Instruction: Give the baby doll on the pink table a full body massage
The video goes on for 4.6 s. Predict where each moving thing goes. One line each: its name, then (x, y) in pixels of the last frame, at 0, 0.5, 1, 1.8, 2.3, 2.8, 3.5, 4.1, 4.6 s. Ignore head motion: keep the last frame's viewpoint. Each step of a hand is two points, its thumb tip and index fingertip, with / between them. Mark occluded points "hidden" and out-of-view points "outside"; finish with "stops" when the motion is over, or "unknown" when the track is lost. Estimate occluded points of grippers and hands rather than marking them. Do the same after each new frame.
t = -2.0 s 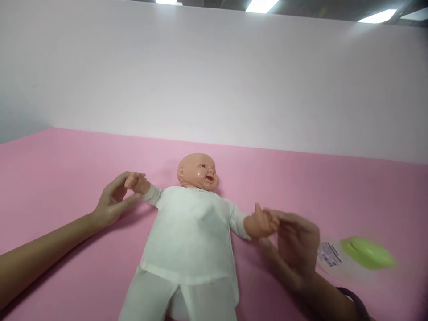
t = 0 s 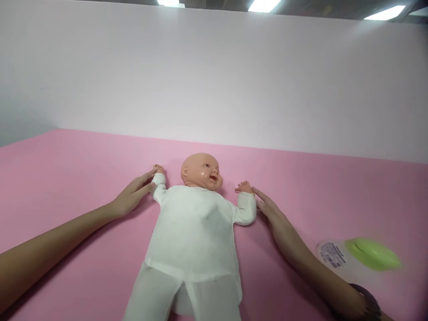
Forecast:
left hand: (155, 181)/(162, 172) (145, 175)/(148, 168) (143, 240)/(153, 240) (143, 175)/(139, 168) (155, 181)/(164, 172) (146, 176)/(144, 164) (147, 232)/(157, 231) (147, 195)/(141, 179) (146, 179)/(146, 165)

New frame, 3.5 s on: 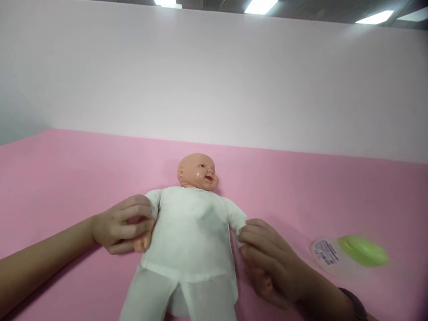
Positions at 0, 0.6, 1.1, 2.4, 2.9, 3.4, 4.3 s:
left hand: (142, 234)/(152, 232) (142, 196)/(137, 180) (142, 180)/(141, 166) (153, 189)/(162, 182) (139, 186)/(134, 165) (142, 243)/(152, 232) (126, 180)/(116, 167)
right hand: (254, 265)/(239, 258) (253, 229)/(263, 201) (268, 203)/(268, 185) (250, 202)/(242, 188) (263, 211)/(274, 194) (255, 265)/(247, 256) unknown

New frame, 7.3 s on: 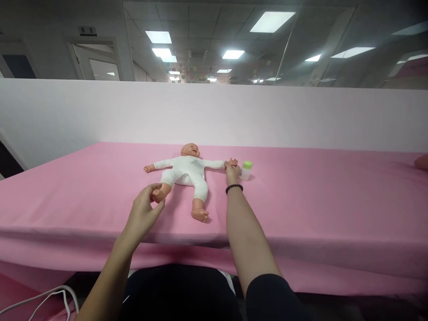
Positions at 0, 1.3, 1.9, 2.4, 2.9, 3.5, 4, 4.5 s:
left hand: (163, 199)/(162, 186) (158, 210)/(159, 201) (176, 176)/(178, 169) (171, 183)/(170, 181) (160, 212)/(157, 210) (181, 171)/(183, 164) (167, 185)/(166, 178) (161, 202)/(162, 192)

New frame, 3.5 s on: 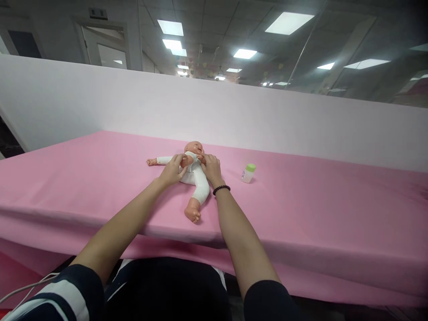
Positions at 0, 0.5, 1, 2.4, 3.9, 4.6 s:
left hand: (185, 166)/(187, 160) (170, 179)/(170, 172) (163, 195)/(164, 185) (161, 198)/(159, 196) (162, 197)/(162, 194) (184, 164)/(184, 160)
right hand: (203, 161)/(202, 154) (222, 155)/(226, 152) unknown

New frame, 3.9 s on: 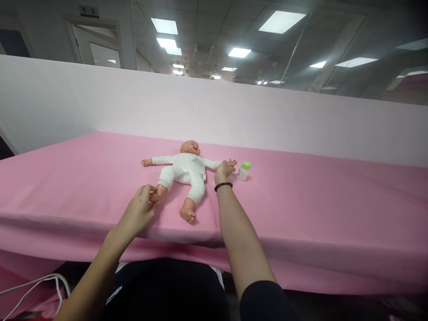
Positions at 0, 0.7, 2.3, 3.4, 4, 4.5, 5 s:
left hand: (157, 199)/(157, 195) (179, 164)/(179, 160) (163, 205)/(160, 196) (165, 206)/(161, 196) (165, 205)/(161, 196) (163, 189)/(161, 181) (180, 166)/(182, 162)
right hand: (220, 151)/(225, 150) (198, 160)/(198, 151) unknown

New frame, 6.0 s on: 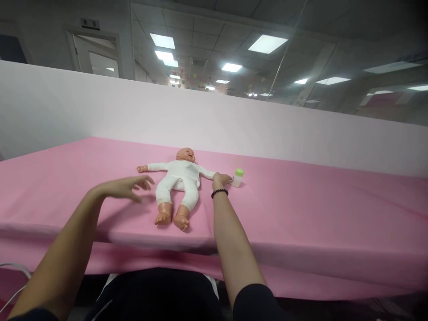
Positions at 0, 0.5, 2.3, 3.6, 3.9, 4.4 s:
left hand: (145, 200)/(155, 185) (150, 168)/(145, 167) (155, 156)/(155, 155) (154, 156)/(152, 156) (162, 160)/(163, 157) (167, 163)/(168, 162)
right hand: (216, 164)/(220, 165) (176, 217)/(187, 199) (202, 215)/(193, 206) (201, 217)/(192, 209) (194, 196)/(185, 187) (184, 189)/(176, 181)

